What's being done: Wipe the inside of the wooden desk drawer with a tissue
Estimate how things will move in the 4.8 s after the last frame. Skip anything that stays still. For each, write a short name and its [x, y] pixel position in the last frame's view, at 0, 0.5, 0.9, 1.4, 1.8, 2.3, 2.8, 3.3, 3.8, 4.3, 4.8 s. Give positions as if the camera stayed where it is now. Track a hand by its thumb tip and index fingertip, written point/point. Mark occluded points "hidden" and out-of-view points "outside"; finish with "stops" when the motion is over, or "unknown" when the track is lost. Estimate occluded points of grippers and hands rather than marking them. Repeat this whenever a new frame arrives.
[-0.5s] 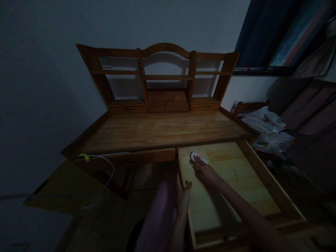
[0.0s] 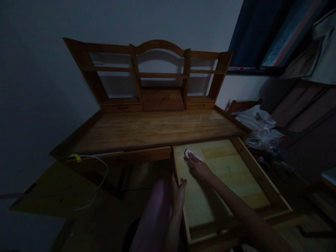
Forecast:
white tissue: [191, 155] [189, 152] [189, 152] [191, 154] [191, 154] [187, 151] [189, 154] [191, 156] [192, 160] [195, 162] [195, 163]
right hand: [196, 169]/[185, 158] [191, 164]/[183, 155] [193, 166]/[183, 156] [197, 169]/[187, 158] [192, 168]/[186, 158] [183, 164]/[181, 154] [187, 166]/[184, 157] [190, 169]/[186, 159] [194, 170]/[189, 158] [197, 172]/[192, 162] [198, 174]/[191, 166]

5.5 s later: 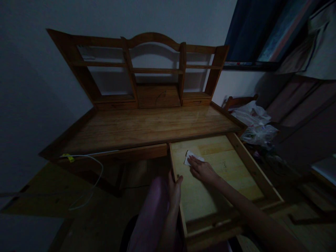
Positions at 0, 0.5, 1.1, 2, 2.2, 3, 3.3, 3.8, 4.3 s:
white tissue: [191, 158] [191, 158] [191, 159] [190, 158] [190, 158] [189, 156] [189, 157] [182, 163] [195, 150]
right hand: [193, 169]/[188, 159] [193, 168]/[189, 158] [193, 169]/[188, 159] [193, 164]/[189, 159] [191, 164]/[189, 160] [191, 163]/[186, 158] [188, 166]/[186, 160] [186, 174]/[178, 165] [199, 160]/[191, 150]

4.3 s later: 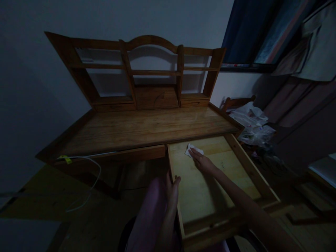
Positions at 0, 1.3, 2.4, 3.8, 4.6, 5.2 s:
white tissue: [192, 150] [222, 148] [182, 149] [208, 145] [218, 157] [181, 149]
right hand: [196, 160]/[188, 151] [225, 158]/[221, 147] [188, 160]/[179, 150] [214, 153]/[207, 145] [219, 165]/[216, 161] [186, 162]/[179, 151]

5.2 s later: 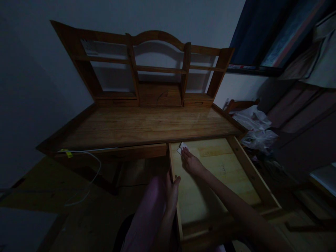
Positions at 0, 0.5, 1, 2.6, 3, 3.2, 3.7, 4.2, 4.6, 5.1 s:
white tissue: [183, 149] [175, 152] [177, 162] [229, 150] [231, 153] [229, 157] [212, 156] [203, 154] [193, 149] [180, 146]
right hand: [187, 162]/[181, 150] [179, 165]/[171, 156] [181, 177]/[173, 167] [231, 158]/[228, 152] [232, 161]/[229, 156] [225, 164]/[224, 164] [205, 163]/[205, 165] [193, 159]/[193, 159] [184, 156]/[185, 157] [179, 154]/[177, 145]

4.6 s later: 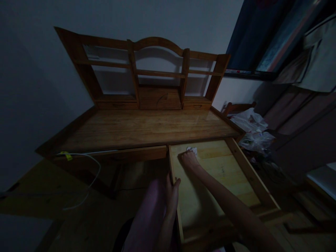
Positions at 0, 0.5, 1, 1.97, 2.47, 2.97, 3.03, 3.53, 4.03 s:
white tissue: [192, 151] [180, 148] [176, 150] [205, 151] [228, 153] [232, 162] [233, 164] [215, 165] [203, 161]
right hand: [184, 158]/[185, 159] [179, 156]/[176, 147] [176, 159]/[171, 152] [209, 162]/[204, 154] [232, 164]/[226, 154] unknown

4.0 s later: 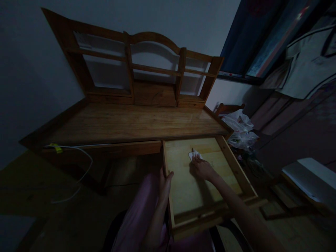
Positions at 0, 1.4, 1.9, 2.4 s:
white tissue: [195, 156] [228, 165] [229, 168] [228, 168]
right hand: [196, 168]/[192, 158] [229, 173]/[225, 165] [228, 177]/[226, 169] [228, 177]/[223, 167]

